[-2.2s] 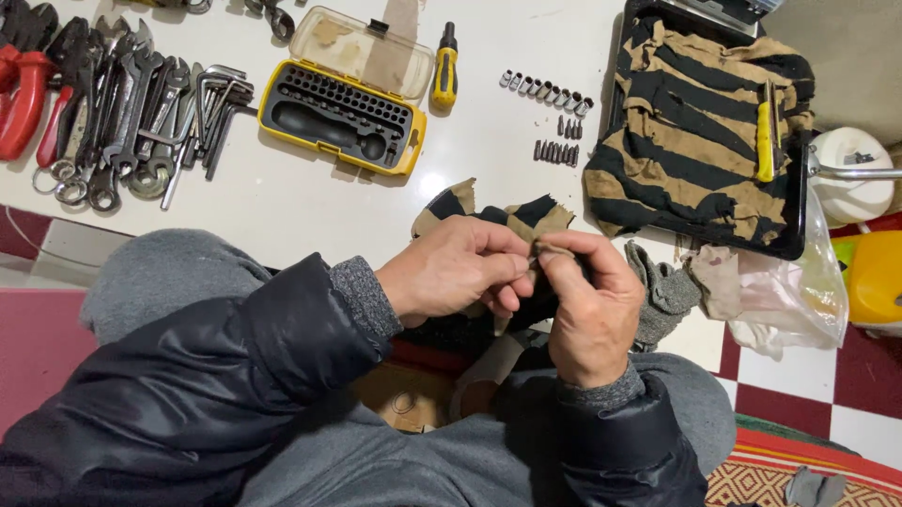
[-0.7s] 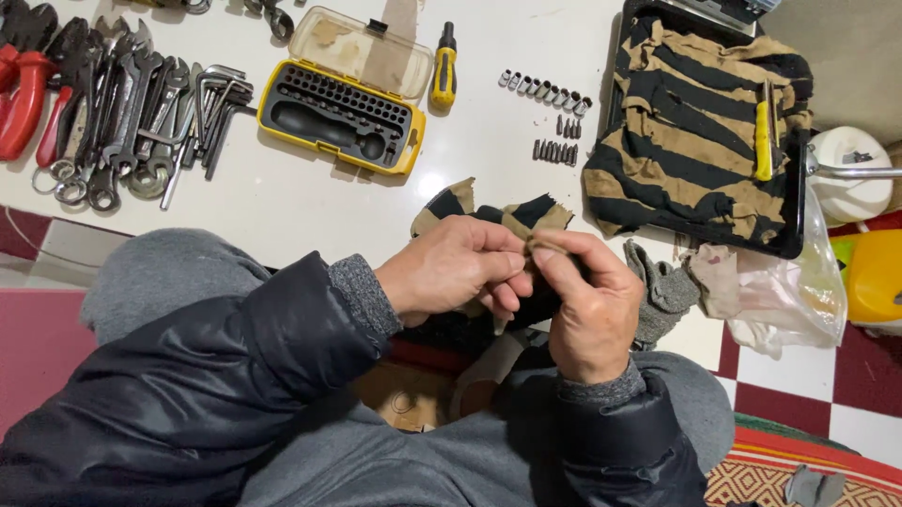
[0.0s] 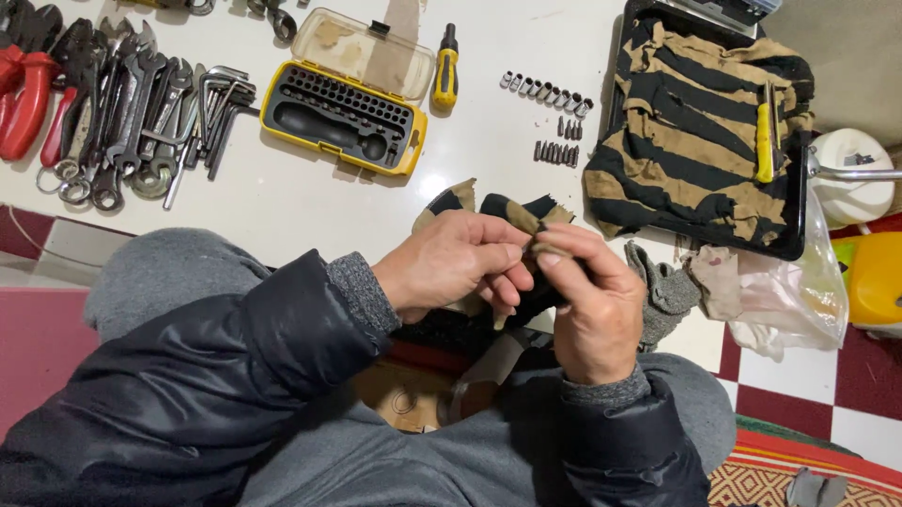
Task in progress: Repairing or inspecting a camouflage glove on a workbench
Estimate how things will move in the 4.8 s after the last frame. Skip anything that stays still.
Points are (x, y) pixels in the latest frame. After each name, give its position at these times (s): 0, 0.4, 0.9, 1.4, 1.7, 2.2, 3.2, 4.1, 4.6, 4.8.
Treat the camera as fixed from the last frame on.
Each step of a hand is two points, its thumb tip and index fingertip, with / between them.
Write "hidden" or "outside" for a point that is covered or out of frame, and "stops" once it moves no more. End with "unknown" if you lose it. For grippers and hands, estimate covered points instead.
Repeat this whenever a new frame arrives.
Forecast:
black and tan striped cloth: (524, 248) (529, 252) (533, 257) (527, 252) (525, 249) (535, 260) (510, 270) (507, 274) (509, 275) (514, 276)
left hand: (520, 253)/(535, 256) (522, 256)/(538, 258) (520, 256)/(533, 259) (520, 256)/(536, 260) (520, 261)/(535, 268) (516, 245)/(521, 234) (507, 246)/(508, 260) (501, 252)/(498, 266) (505, 258)/(506, 260) (511, 242)/(511, 247)
right hand: (547, 253)/(549, 235) (552, 258)/(559, 236) (557, 250)/(573, 218) (549, 257)/(559, 240) (547, 255)/(553, 237) (572, 237)/(576, 228) (523, 260)/(522, 245) (518, 268)/(516, 257) (527, 265)/(523, 245) (523, 257)/(516, 242)

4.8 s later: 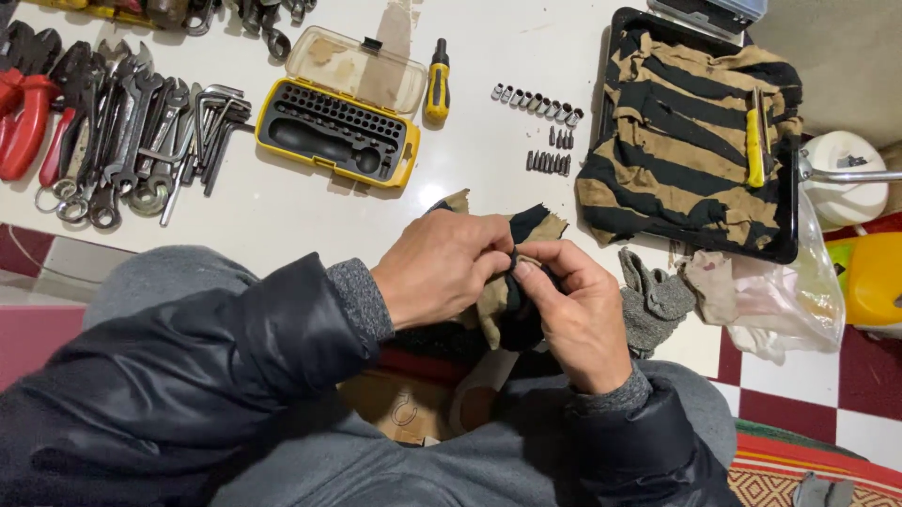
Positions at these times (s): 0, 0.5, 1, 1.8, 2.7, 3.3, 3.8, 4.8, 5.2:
black and tan striped cloth: (507, 284) (520, 255) (503, 251) (501, 241) (501, 250) (497, 242) (498, 237) (509, 257) (505, 257)
left hand: (502, 251)/(504, 256) (497, 227)/(502, 236) (480, 243)/(487, 258) (478, 246)/(481, 254) (486, 241)/(486, 257) (472, 253)/(468, 263) (477, 252)/(475, 263) (489, 218)/(487, 247) (500, 238)/(500, 262)
right hand: (515, 266)/(508, 251) (576, 216)/(573, 198) (500, 255)/(498, 223) (510, 252)/(511, 249) (503, 270)/(508, 260) (514, 259)/(507, 264) (506, 253)/(503, 257) (539, 236)/(544, 216) (519, 247)/(524, 234)

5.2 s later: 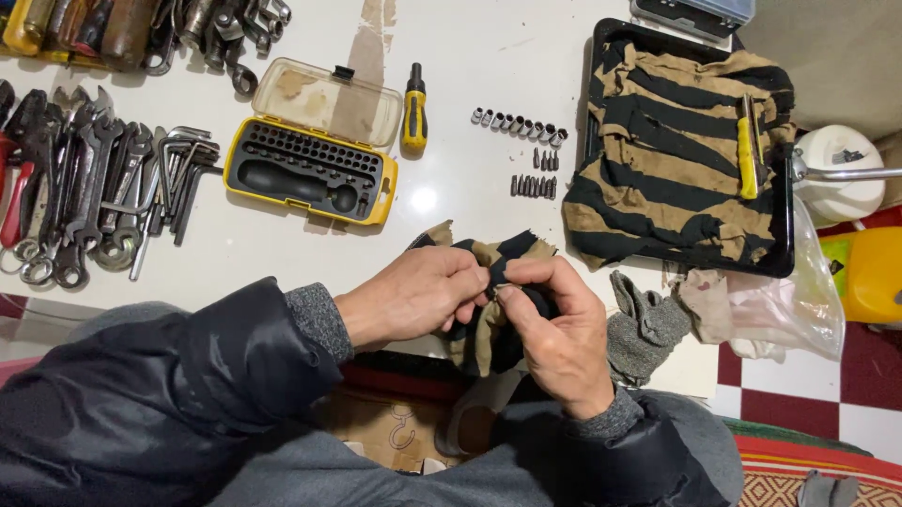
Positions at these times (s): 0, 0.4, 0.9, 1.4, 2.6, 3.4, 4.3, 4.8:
right hand: (504, 290)/(508, 276) (505, 286)/(510, 269) (502, 286)/(506, 272) (513, 283)/(517, 265) (521, 279)/(517, 259) (502, 289)/(487, 284) (507, 292)/(493, 308) (521, 276)/(502, 266)

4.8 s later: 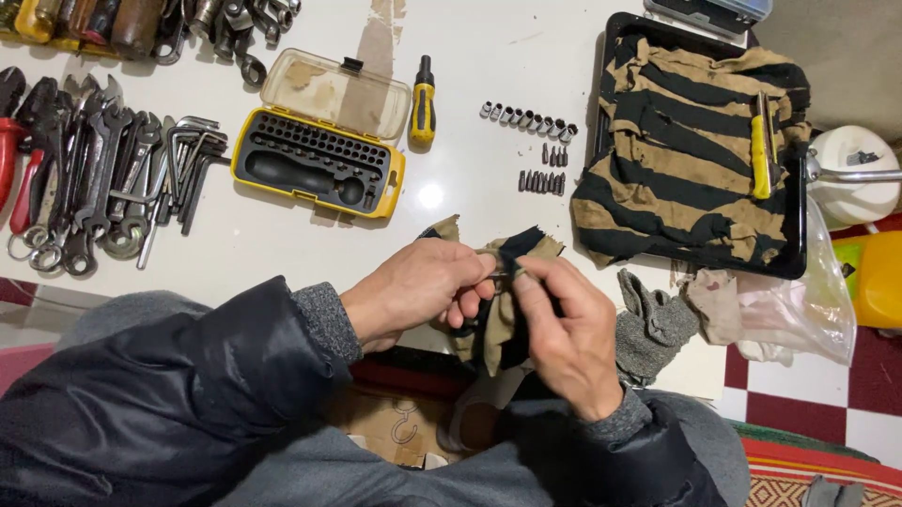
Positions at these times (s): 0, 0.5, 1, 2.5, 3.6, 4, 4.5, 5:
right hand: (530, 272)/(510, 262) (499, 291)/(494, 272) (519, 286)/(517, 271) (514, 287)/(518, 258) (509, 292)/(495, 287) (514, 301)/(495, 301) (523, 285)/(495, 283) (512, 297)/(495, 293)

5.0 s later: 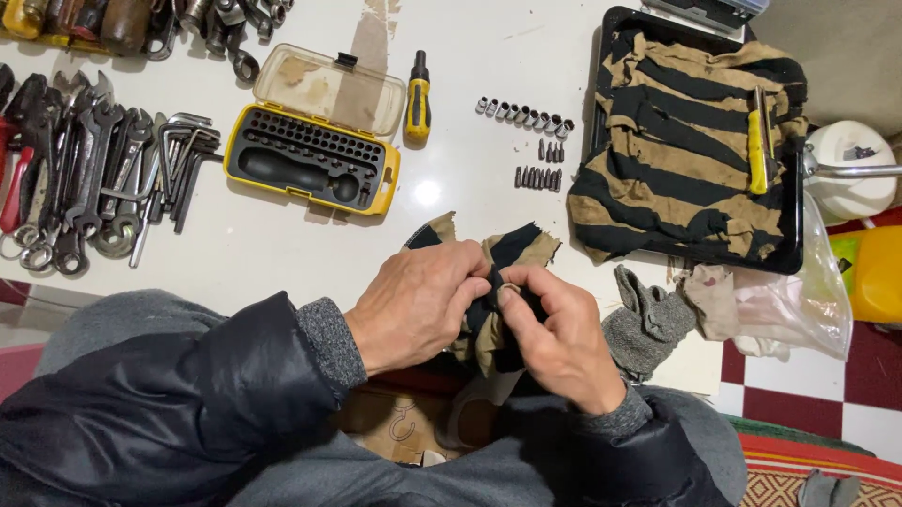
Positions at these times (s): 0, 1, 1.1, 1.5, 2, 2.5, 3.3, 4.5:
left hand: (482, 275)/(477, 284) (481, 259)/(470, 282) (479, 259)/(478, 287) (485, 280)/(491, 306) (491, 282)/(494, 309) (494, 286)/(496, 310) (488, 278)/(495, 297) (496, 282)/(497, 309)
right hand: (509, 293)/(492, 290) (510, 277)/(499, 264) (530, 264)/(520, 251) (516, 288)/(512, 268) (523, 285)/(518, 268) (521, 284)/(514, 267) stops

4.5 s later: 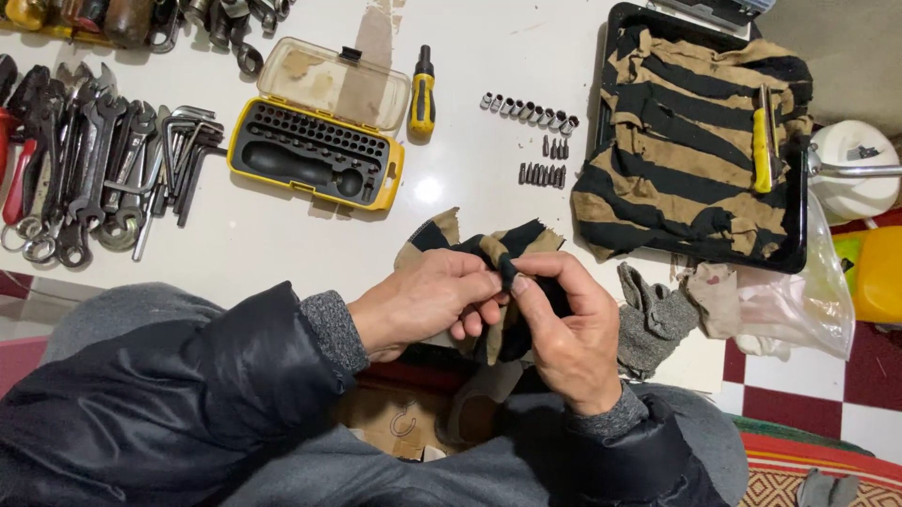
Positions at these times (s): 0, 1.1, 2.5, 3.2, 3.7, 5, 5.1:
right hand: (521, 281)/(516, 268) (524, 287)/(517, 270) (552, 266)/(546, 246) (520, 289)/(513, 272) (528, 281)/(523, 263) (523, 282)/(522, 267) (517, 285)/(517, 270)

